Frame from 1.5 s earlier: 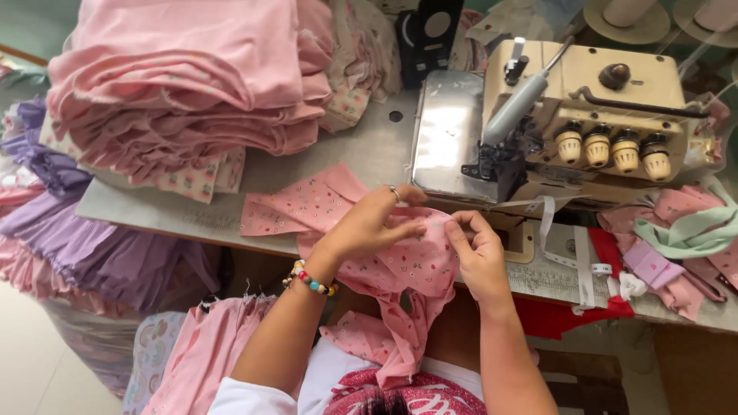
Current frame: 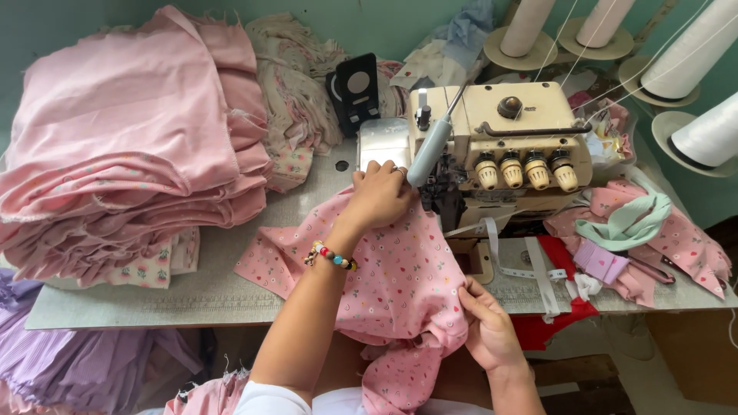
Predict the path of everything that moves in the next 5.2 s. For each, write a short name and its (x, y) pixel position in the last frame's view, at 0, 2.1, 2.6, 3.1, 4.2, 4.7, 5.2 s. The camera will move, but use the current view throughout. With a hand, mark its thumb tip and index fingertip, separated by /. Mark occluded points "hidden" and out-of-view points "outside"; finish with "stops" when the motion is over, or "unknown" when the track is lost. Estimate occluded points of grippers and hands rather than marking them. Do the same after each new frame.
pink floral-print garment: (386, 271) hidden hidden (382, 248) (357, 249) stops
plain pink fabric strip: hidden hidden hidden (663, 225) (430, 295) (442, 316) (451, 323)
right hand: (460, 291)/(459, 292) (659, 222)/(670, 222) (690, 211)/(700, 212) (662, 226)/(664, 210) (457, 311)/(452, 275) (457, 331)/(455, 332) (473, 332)/(466, 331)

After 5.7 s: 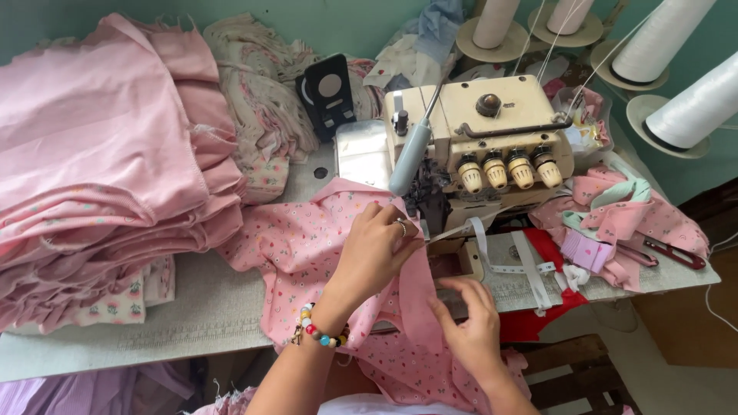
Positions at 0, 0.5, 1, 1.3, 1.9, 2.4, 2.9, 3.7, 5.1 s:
pink floral-print garment: (329, 259) (355, 277) (351, 282) (353, 281) (358, 266) (359, 255) (355, 246) (359, 263) (355, 266)
plain pink fabric strip: (416, 288) (409, 287) (408, 293) (412, 292) (420, 276) (413, 268) (404, 263) (401, 273) (408, 281)
left hand: (422, 241)/(407, 243) (397, 238)/(401, 221) (407, 240)/(399, 215) (410, 238)/(397, 207) (417, 222)/(390, 213) (414, 220)/(396, 187) (406, 217)/(397, 155) (349, 215)/(352, 217) (403, 243)/(393, 226)
right hand: (429, 301)/(440, 286) (413, 265)/(430, 260) (415, 271)/(425, 267) (418, 271)/(418, 266) (428, 236)/(418, 224) (420, 228)/(412, 213) (418, 241)/(413, 225) (403, 273)/(416, 275) (413, 272)/(431, 259)

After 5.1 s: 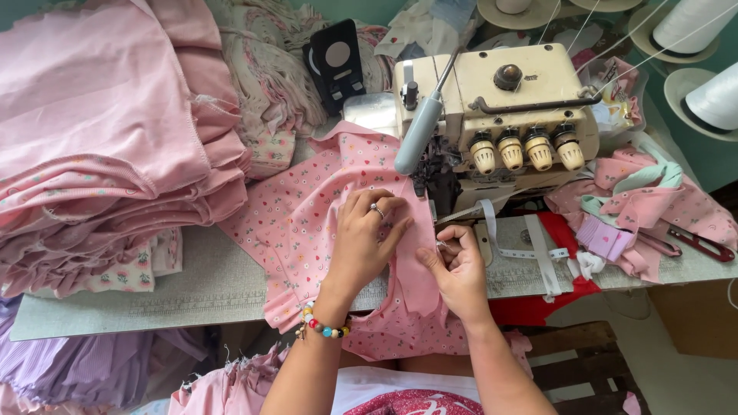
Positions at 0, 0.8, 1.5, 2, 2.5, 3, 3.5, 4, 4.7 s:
pink floral-print garment: (363, 242) (358, 238) (372, 215) (369, 220) (360, 222) (359, 221) (362, 220) (359, 218) (352, 219)
plain pink fabric strip: (417, 259) (416, 256) (414, 248) (414, 249) (411, 246) (412, 245) (414, 244) stops
left hand: (414, 220)/(405, 203) (407, 218)/(402, 197) (391, 246)/(361, 167) (412, 215)/(415, 198) (407, 200)/(406, 197) (413, 202)/(411, 198) (403, 196)/(403, 196) (411, 212)/(403, 208) (410, 214)/(396, 219)
right hand: (423, 250)/(442, 238) (424, 251)/(445, 240) (422, 236)/(444, 226) (424, 230)/(447, 220) (420, 229)/(441, 218) (420, 228)/(440, 215) (424, 220)/(441, 211) (420, 232)/(442, 214) (426, 227)/(441, 213)

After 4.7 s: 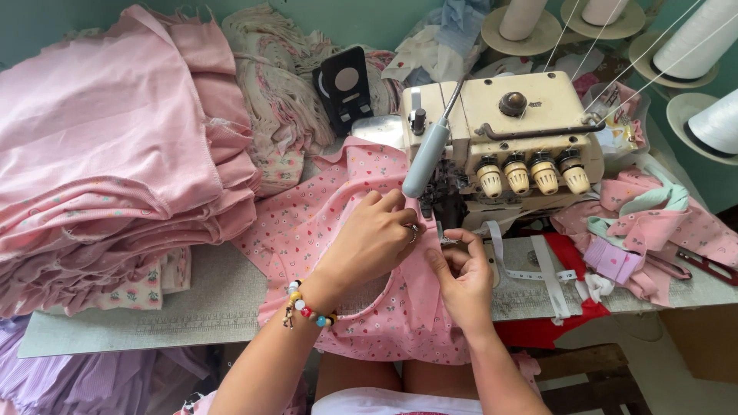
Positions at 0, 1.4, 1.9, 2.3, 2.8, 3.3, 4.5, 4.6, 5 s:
pink floral-print garment: (357, 242) (352, 235) (353, 235) (358, 230) (348, 260) (336, 251) (340, 256) stops
plain pink fabric strip: (423, 267) (419, 269) (418, 269) (418, 255) (406, 255) (411, 256) (423, 251) stops
left hand: (415, 238)/(401, 242) (425, 253)/(421, 246) (418, 238)/(423, 229) (390, 269)/(368, 220) (326, 222)/(326, 183) (412, 241)/(409, 235) (420, 230)/(413, 226) (419, 230)/(417, 229) (417, 237)/(417, 234)
right hand: (430, 251)/(445, 236) (423, 268)/(431, 257) (421, 256)/(430, 248) (425, 262)/(443, 256) (414, 258)/(432, 252) (404, 272)/(422, 266) (426, 257)/(443, 256) (427, 256)/(441, 257) (424, 261)/(445, 263)

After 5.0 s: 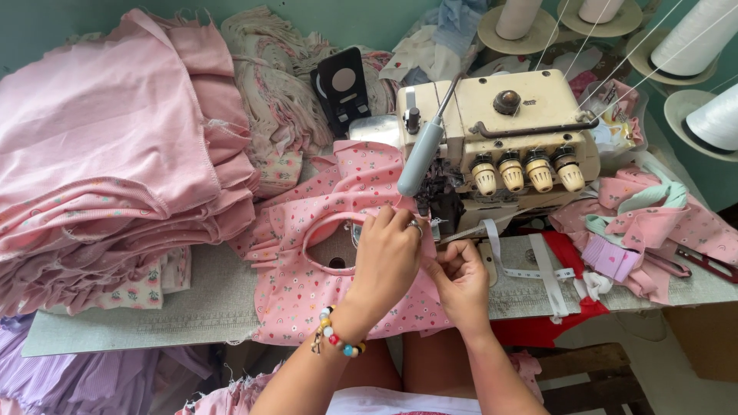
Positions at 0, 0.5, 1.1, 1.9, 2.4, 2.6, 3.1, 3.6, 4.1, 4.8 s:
pink floral-print garment: (340, 254) (338, 250) (338, 249) (338, 250) (341, 249) (342, 249) (341, 249) (342, 251) (367, 257) (346, 250)
plain pink fabric strip: (424, 244) (410, 218) (403, 207) (427, 234) (430, 237) (431, 239) (408, 211) (400, 206) (412, 222) (408, 218)
left hand: (417, 235)/(417, 232) (443, 256)/(429, 223) (445, 246)/(433, 214) (421, 229)/(412, 227) (421, 226)/(410, 226) (425, 227)/(421, 224) (446, 248)/(432, 219) (443, 243)/(435, 214) (340, 283)/(337, 279) (416, 253)/(424, 258)
right hand: (424, 259)/(445, 261) (436, 260)/(443, 271) (435, 248)/(444, 256) (425, 252)/(441, 248) (427, 253)/(442, 250) (433, 258)/(446, 254) (438, 261)/(446, 264) (437, 253)/(447, 259) (439, 278)/(442, 277) (419, 289)/(413, 282)

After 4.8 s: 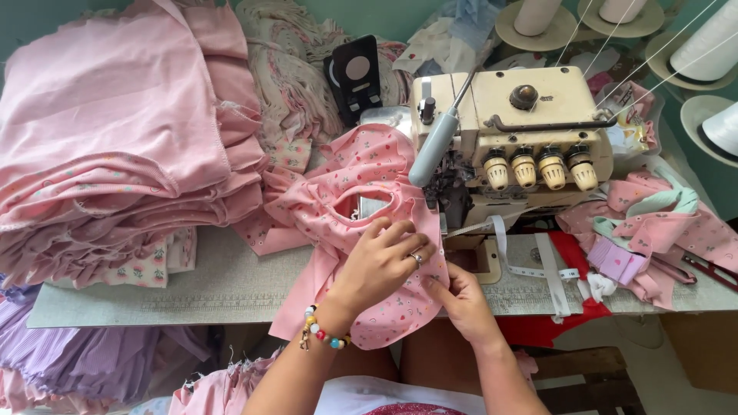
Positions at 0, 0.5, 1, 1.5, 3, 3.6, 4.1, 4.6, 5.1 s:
pink floral-print garment: (352, 236) (355, 230) (354, 227) (352, 225) (330, 242) (351, 301) (349, 313) (343, 311) (424, 359)
plain pink fabric strip: (415, 207) (415, 197) (409, 187) (409, 192) hidden hidden hidden hidden (426, 342)
left hand: (422, 242)/(429, 248) (432, 236)/(434, 240) (435, 232)/(432, 233) (438, 236)/(439, 232) (416, 296)/(414, 300) (444, 283)/(443, 267) (459, 326)/(456, 326) (452, 337)/(449, 337) (342, 317)/(334, 319)
right hand: (422, 279)/(416, 272) (425, 263)/(419, 263) (424, 255)/(422, 261) (421, 254)/(422, 264) (420, 263)/(402, 251) (467, 267)/(461, 265) (462, 326)/(463, 320) (472, 327)/(466, 331) (618, 381)/(605, 375)

